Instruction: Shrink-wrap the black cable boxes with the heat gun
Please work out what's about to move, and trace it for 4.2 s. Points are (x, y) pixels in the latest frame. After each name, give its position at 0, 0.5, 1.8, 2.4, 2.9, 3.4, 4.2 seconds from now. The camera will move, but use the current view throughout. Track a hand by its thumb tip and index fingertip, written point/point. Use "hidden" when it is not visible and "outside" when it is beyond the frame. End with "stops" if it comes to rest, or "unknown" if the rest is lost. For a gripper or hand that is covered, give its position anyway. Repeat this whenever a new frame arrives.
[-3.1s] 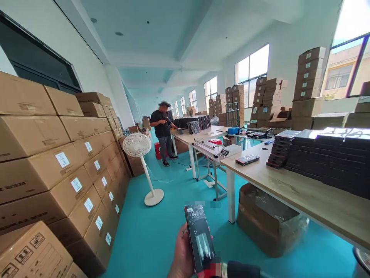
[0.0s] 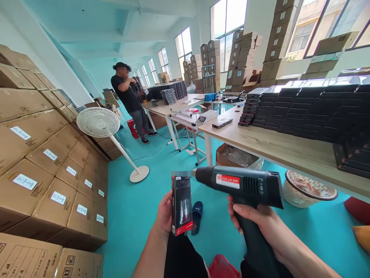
black cable box: (182, 203) (178, 207) (156, 188) (161, 181) (165, 184) (173, 191) (177, 214)
black heat gun: (243, 188) (239, 192) (222, 232) (229, 206) (243, 201) (257, 197) hidden
left hand: (174, 189)/(183, 189) (171, 190)/(183, 192) (147, 181)/(154, 177) (149, 180)/(157, 177) (158, 184)/(158, 175) (168, 190)/(169, 184) (169, 197)/(183, 191)
right hand: (230, 210)/(226, 210) (234, 212)/(226, 214) (225, 244)/(220, 244) (225, 218)/(219, 221) unknown

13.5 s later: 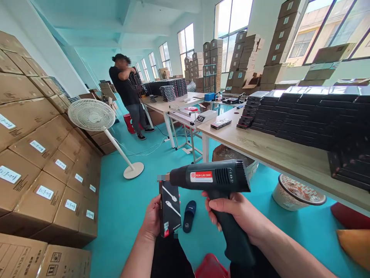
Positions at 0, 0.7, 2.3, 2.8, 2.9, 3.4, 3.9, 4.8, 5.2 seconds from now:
black cable box: (171, 207) hidden (155, 197) (154, 195) (155, 194) (155, 195) (153, 194) (169, 209) (166, 210)
black heat gun: (213, 180) (202, 197) (214, 209) (207, 199) (204, 210) (209, 198) (215, 202) (205, 182) (199, 210)
right hand: (208, 198)/(203, 194) (208, 220)/(207, 215) (210, 232)/(207, 230) (200, 231)/(200, 235) (200, 236)/(200, 239) (203, 228)/(204, 233) (215, 230)/(211, 229) (203, 204)/(202, 202) (211, 238)/(212, 237)

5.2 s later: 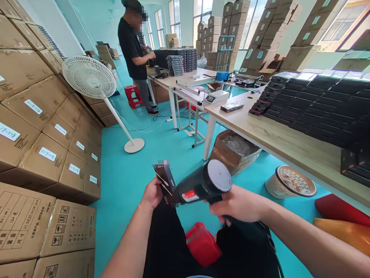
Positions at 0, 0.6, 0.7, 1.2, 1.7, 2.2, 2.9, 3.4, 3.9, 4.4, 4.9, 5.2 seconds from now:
black cable box: (166, 183) (170, 194) (172, 195) (173, 196) (166, 182) (171, 187) (171, 190) (161, 177) (158, 174) (160, 176) (163, 184) (163, 186)
black heat gun: (202, 185) (236, 189) (234, 185) (223, 176) (203, 193) (216, 177) (208, 162) (214, 190) (202, 206) (206, 196) (217, 163) (211, 157)
left hand: (163, 181)/(163, 179) (165, 178)/(177, 177) (168, 180)/(180, 179) (171, 179)/(181, 183) (161, 173)/(172, 172) (163, 173)/(172, 172) (163, 176)/(173, 174) (150, 168)/(161, 162) (144, 168)/(156, 157) (148, 167)/(157, 158) (157, 168)/(168, 166) (157, 170)/(168, 170)
right hand: (212, 212)/(214, 211) (235, 199)/(228, 199) (233, 195)/(227, 195) (220, 191)/(214, 190) (207, 207)/(206, 205) (208, 200)/(206, 198) (205, 183)/(201, 181) (219, 217)/(221, 220) (206, 226)/(208, 234) (209, 222)/(212, 228) (210, 184)/(206, 184) (203, 176)/(200, 176)

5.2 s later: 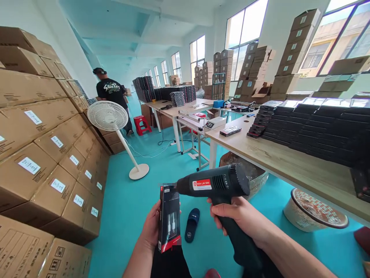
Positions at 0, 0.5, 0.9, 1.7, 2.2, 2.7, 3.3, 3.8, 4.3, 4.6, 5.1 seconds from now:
black cable box: (170, 217) (171, 206) (165, 211) (156, 205) (155, 204) (155, 204) (165, 209) (160, 208) (167, 207) stops
black heat gun: (216, 185) (197, 230) (211, 230) (211, 209) (226, 210) (230, 216) (223, 197) (225, 208) (211, 196) (222, 193) (217, 198)
left hand: (165, 199)/(175, 199) (166, 197)/(176, 197) (158, 195)/(169, 192) (143, 201)/(152, 195) (147, 199)/(152, 190) (148, 200)/(153, 193) (158, 206)/(161, 197) (158, 209)/(158, 199) (165, 213)/(163, 206) (163, 214)/(163, 205) (164, 211)/(167, 204)
right hand: (209, 207)/(206, 206) (215, 250)/(215, 249) (228, 255)/(229, 256) (205, 234)/(206, 238) (227, 229)/(222, 231) (230, 246)/(225, 251) (222, 217)/(216, 217) (227, 227)/(226, 228) (208, 220)/(206, 219) (215, 210)/(213, 212) (216, 215)/(212, 217)

